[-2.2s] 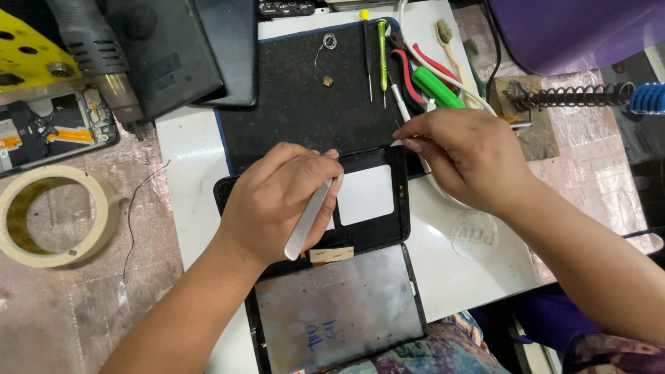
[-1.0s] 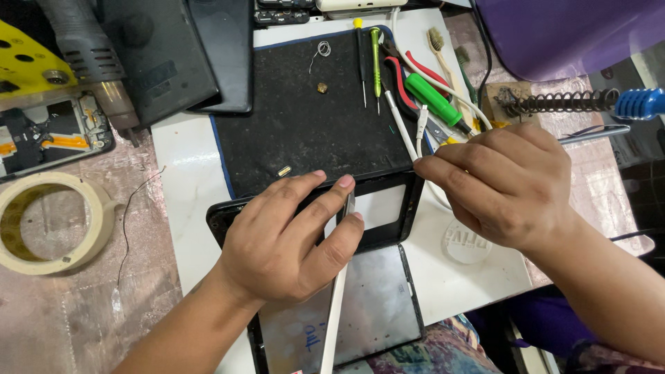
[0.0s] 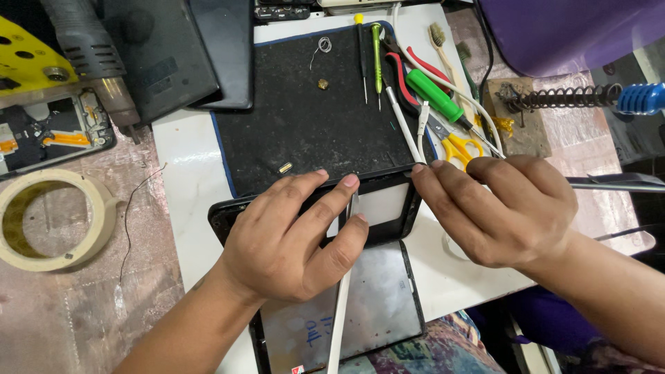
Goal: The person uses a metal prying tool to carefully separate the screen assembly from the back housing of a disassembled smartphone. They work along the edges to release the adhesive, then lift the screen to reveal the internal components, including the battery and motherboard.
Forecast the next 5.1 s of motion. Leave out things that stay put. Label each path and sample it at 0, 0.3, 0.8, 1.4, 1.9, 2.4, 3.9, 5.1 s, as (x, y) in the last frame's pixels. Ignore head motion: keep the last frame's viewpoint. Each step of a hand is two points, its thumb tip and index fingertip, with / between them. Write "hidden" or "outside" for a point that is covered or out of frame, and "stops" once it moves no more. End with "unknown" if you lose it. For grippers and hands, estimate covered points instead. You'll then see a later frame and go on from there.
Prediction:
metal prying tool: (540, 180) (542, 144) (523, 108) (532, 129) (520, 179) (526, 182) (533, 184) (520, 113)
right hand: (438, 178)/(423, 161) (434, 168)/(425, 164) (438, 171)/(419, 164) (445, 169)/(432, 164) (442, 175)/(432, 172) (446, 177)/(438, 170) (434, 186)/(416, 167) (434, 184)/(421, 175)

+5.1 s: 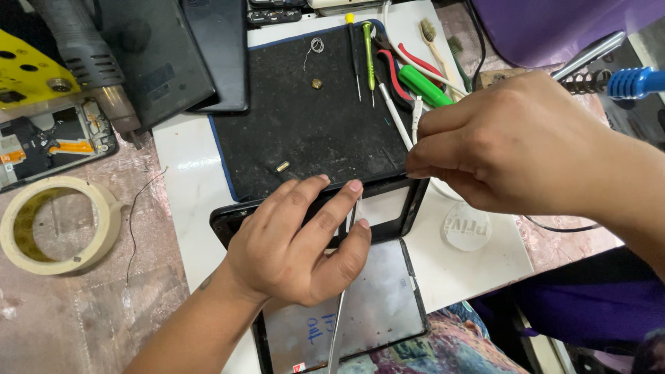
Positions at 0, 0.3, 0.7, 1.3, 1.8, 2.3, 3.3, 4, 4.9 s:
metal prying tool: (516, 101) (510, 101) (498, 97) (491, 117) (518, 131) (534, 168) (537, 207) (539, 153) (506, 155)
left hand: (357, 220)/(356, 219) (356, 221)/(356, 219) (360, 222)/(358, 221) (358, 223)/(356, 223) (360, 222)/(356, 225) (359, 223)/(355, 223) (361, 223)/(355, 226) (358, 225)/(357, 227) (362, 231)/(359, 236)
right hand: (433, 176)/(420, 167) (428, 182)/(417, 166) (432, 171)/(418, 166) (431, 175)/(416, 169) (455, 158)/(437, 153) (470, 177)/(449, 168) (456, 190)/(436, 169) (467, 183)/(444, 174) (444, 185)/(441, 178)

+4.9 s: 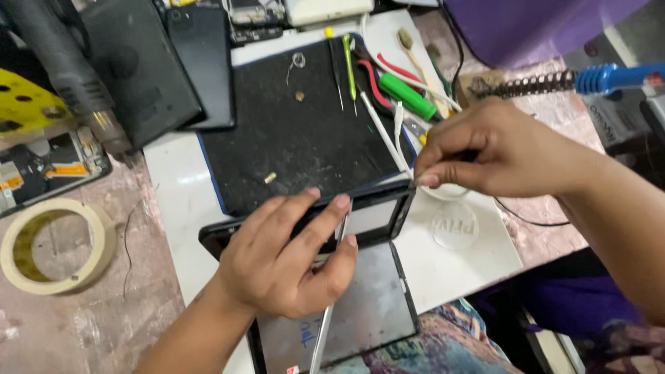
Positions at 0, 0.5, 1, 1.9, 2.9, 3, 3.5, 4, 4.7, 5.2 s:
metal prying tool: (480, 156) (475, 156) (498, 173) (475, 213) (468, 182) (467, 181) (473, 185) (487, 198) (502, 177) (480, 156)
right hand: (425, 188)/(423, 181) (419, 183)/(418, 183) (451, 177)/(444, 171) (426, 198)/(427, 194) (419, 191)/(419, 190) (419, 192)/(419, 192) (424, 193)/(422, 191) (440, 195)/(427, 179) (440, 197)/(426, 182) (436, 182)/(427, 181)

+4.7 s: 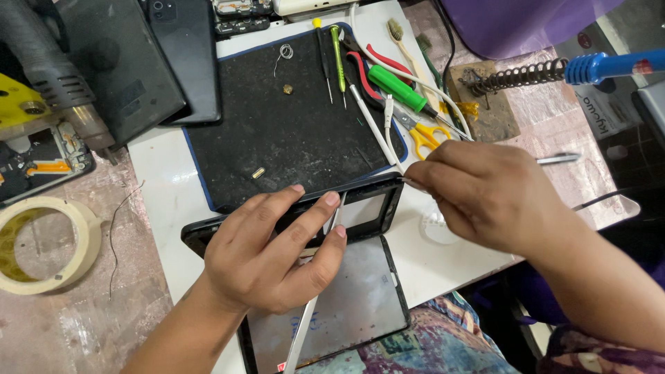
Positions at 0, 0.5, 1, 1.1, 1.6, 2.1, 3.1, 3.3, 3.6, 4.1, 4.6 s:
metal prying tool: (492, 167) (470, 146) (474, 163) (484, 179) (468, 216) (463, 219) (468, 199) (472, 210) (470, 230) (458, 230) (454, 229)
right hand: (430, 188)/(416, 174) (426, 174)/(417, 173) (421, 184)/(411, 173) (431, 192)/(413, 177) (424, 211)/(417, 194) (416, 210)/(412, 200) (419, 199)/(414, 194) (431, 202)/(423, 193) (433, 215)/(426, 209) (417, 217)/(411, 209) (413, 214)/(409, 206)

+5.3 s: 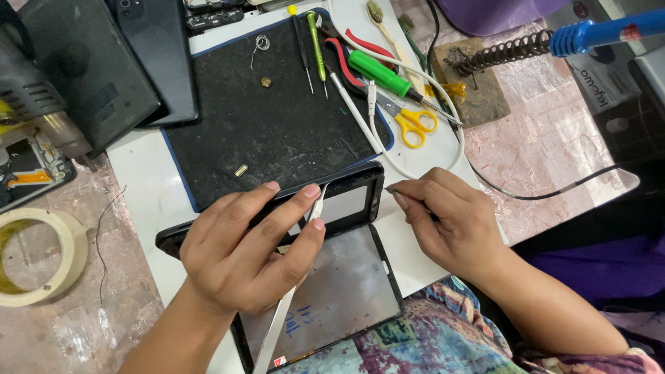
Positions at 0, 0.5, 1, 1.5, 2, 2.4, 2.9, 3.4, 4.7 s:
metal prying tool: (439, 210) (445, 206) (449, 202) (438, 198) (426, 193) (419, 188) (418, 189) (420, 192) (410, 207)
right hand: (403, 199)/(397, 190) (409, 191)/(401, 183) (406, 184)/(406, 172) (366, 208)/(390, 175) (346, 218)/(380, 171) (344, 212)/(378, 170) (349, 209)/(381, 179) (352, 209)/(383, 180) (354, 209)/(367, 179)

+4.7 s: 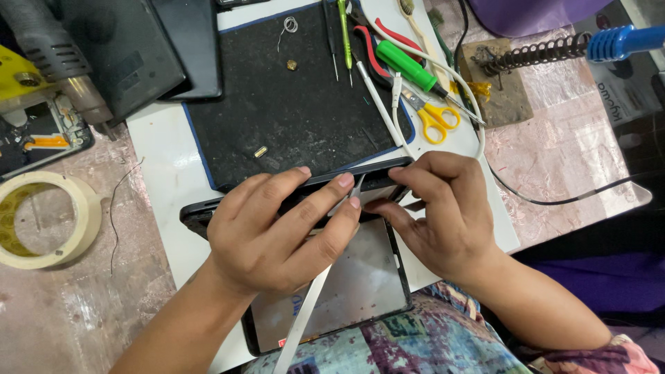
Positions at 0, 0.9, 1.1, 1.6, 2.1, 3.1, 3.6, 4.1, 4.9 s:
silver curved tweezers: (319, 278) (329, 285) (331, 284) (337, 292) (320, 298) (192, 97) (249, 134) (236, 143) (236, 143)
metal prying tool: (439, 204) (445, 195) (455, 194) (452, 209) (443, 204) (436, 196) (435, 196) (436, 198) (432, 206)
black device housing with inner frame: (298, 204) (301, 207) (302, 206) (304, 213) (309, 219) (315, 207) (314, 208) (315, 207) (313, 215)
left hand: (349, 205)/(348, 202) (345, 206)/(353, 210) (343, 206)/(351, 211) (348, 223)/(357, 218) (351, 244)/(357, 220) (197, 114)/(188, 107) (230, 146)/(220, 136) (276, 173)/(272, 154) (368, 222)/(375, 186)
right hand: (378, 201)/(399, 171) (378, 208)/(400, 175) (381, 216)/(402, 173) (390, 213)/(397, 181) (391, 215)/(400, 194) (382, 209)/(407, 185) (382, 210)/(404, 187) (380, 211)/(406, 188) (383, 216)/(407, 195)

